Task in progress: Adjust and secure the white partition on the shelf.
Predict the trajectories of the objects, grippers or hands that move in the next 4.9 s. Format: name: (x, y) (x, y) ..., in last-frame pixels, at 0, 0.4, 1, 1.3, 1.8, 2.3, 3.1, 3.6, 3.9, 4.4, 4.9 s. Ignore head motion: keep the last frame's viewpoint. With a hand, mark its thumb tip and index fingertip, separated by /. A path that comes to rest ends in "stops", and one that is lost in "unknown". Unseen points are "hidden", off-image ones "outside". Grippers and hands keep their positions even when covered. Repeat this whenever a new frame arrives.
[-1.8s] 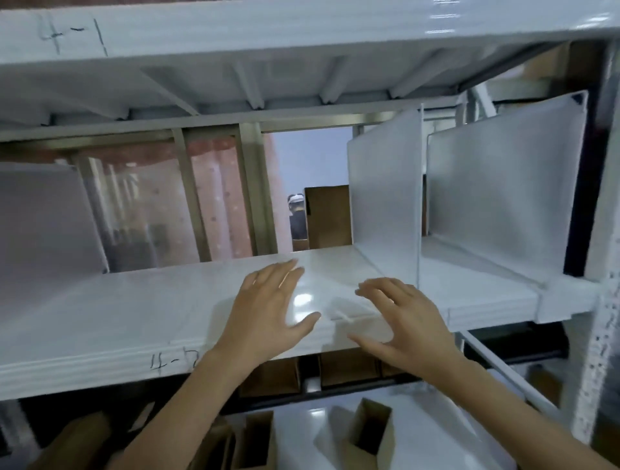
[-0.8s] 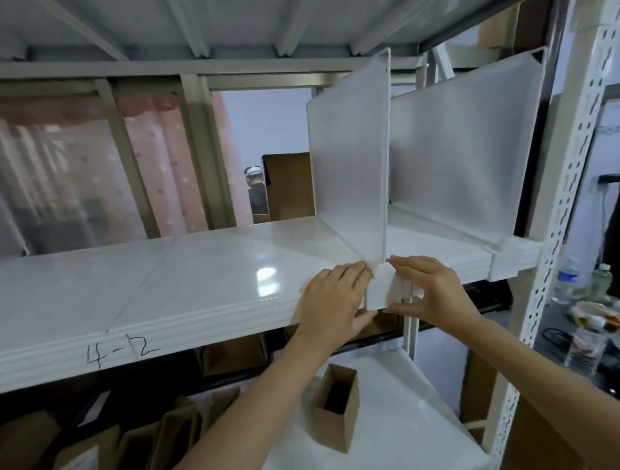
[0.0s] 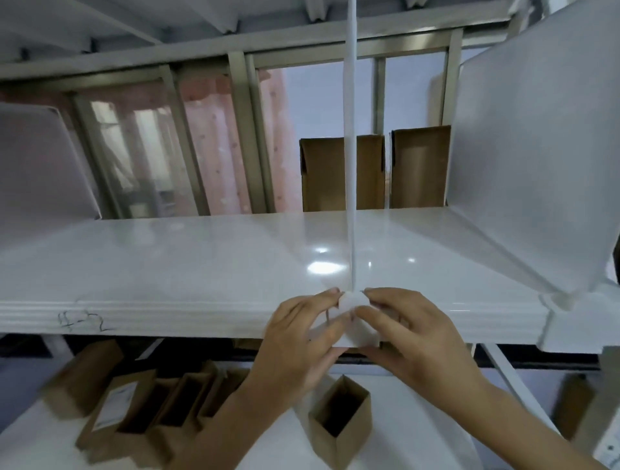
white translucent shelf partition: (351, 150) (347, 151) (347, 159) (343, 161) (340, 162) (335, 160) (292, 162) (290, 161) (279, 161) (266, 161) (254, 157)
left hand: (347, 344)/(351, 304) (349, 330)/(346, 306) (350, 340)/(344, 289) (344, 333)/(338, 288) (342, 336)/(337, 291) (338, 337)/(330, 291) (296, 332)/(290, 290) (293, 331)/(289, 289) (283, 340)/(277, 293) (272, 340)/(265, 292) (264, 332)/(252, 291)
right hand: (357, 335)/(361, 302) (359, 335)/(361, 301) (362, 343)/(365, 289) (365, 333)/(365, 282) (357, 330)/(359, 279) (349, 329)/(353, 280) (315, 331)/(313, 281) (311, 329)/(310, 280) (302, 331)/(298, 282) (286, 329)/(285, 281) (279, 334)/(274, 281)

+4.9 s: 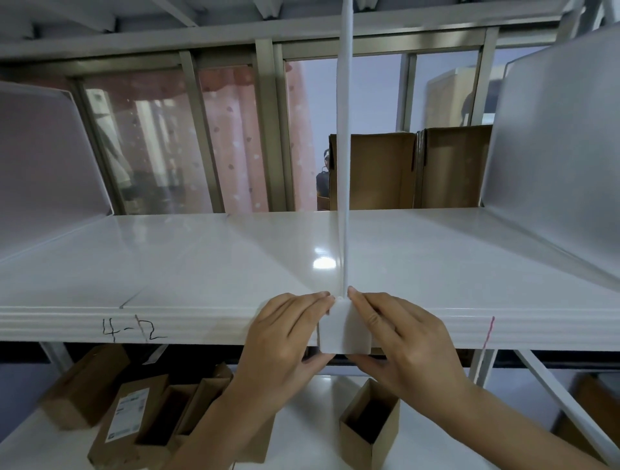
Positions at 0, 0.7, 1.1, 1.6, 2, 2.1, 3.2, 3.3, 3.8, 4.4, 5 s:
white translucent shelf partition: (344, 150) (333, 151) (330, 148) (300, 149) (281, 149) (270, 149) (233, 154) (236, 153) (233, 150) (192, 165) (192, 165)
white translucent shelf partition with dark corner: (564, 153) (564, 153) (564, 153) (564, 153) (564, 153) (564, 153) (564, 153) (564, 153) (564, 153) (564, 153) outside
left hand: (337, 339)/(327, 296) (310, 344)/(304, 296) (304, 345)/(296, 297) (267, 336)/(258, 295) (237, 340)/(230, 298) (224, 340)/(218, 297) (163, 343)/(152, 300) (164, 344)/(155, 300) (169, 351)/(159, 305) (346, 269)/(336, 254) outside
right hand: (352, 341)/(354, 285) (329, 341)/(329, 285) (320, 340)/(320, 285) (281, 336)/(279, 284) (252, 335)/(249, 286) (240, 335)/(237, 286) (180, 336)/(174, 285) (180, 337)/(176, 286) (185, 344)/(179, 287) (443, 306)/(440, 263) outside

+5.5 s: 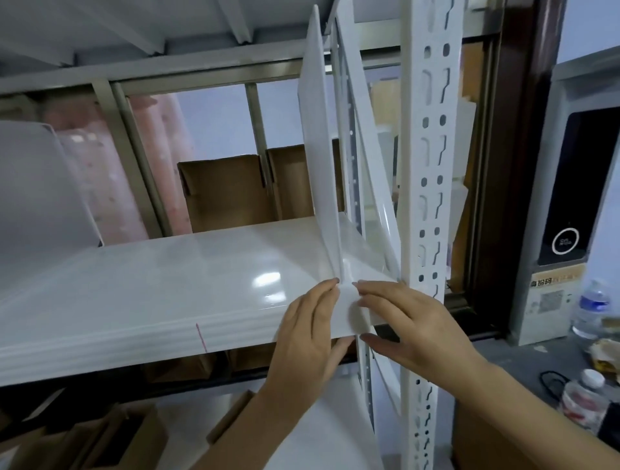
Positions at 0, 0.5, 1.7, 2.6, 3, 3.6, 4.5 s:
white translucent shelf partition with dark corner: (322, 155) (320, 159) (309, 165) (264, 175) (232, 179) (174, 196) (179, 204)
left hand: (357, 328)/(334, 285) (344, 320)/(335, 286) (338, 326)/(333, 289) (302, 339)/(298, 295) (276, 334)/(255, 323) (234, 347)/(196, 333) (227, 338)/(195, 332)
right hand: (363, 330)/(363, 299) (351, 320)/(342, 285) (344, 323)/(340, 289) (310, 325)/(303, 295) (275, 333)/(270, 300) (233, 333)/(226, 306) (228, 336)/(225, 308)

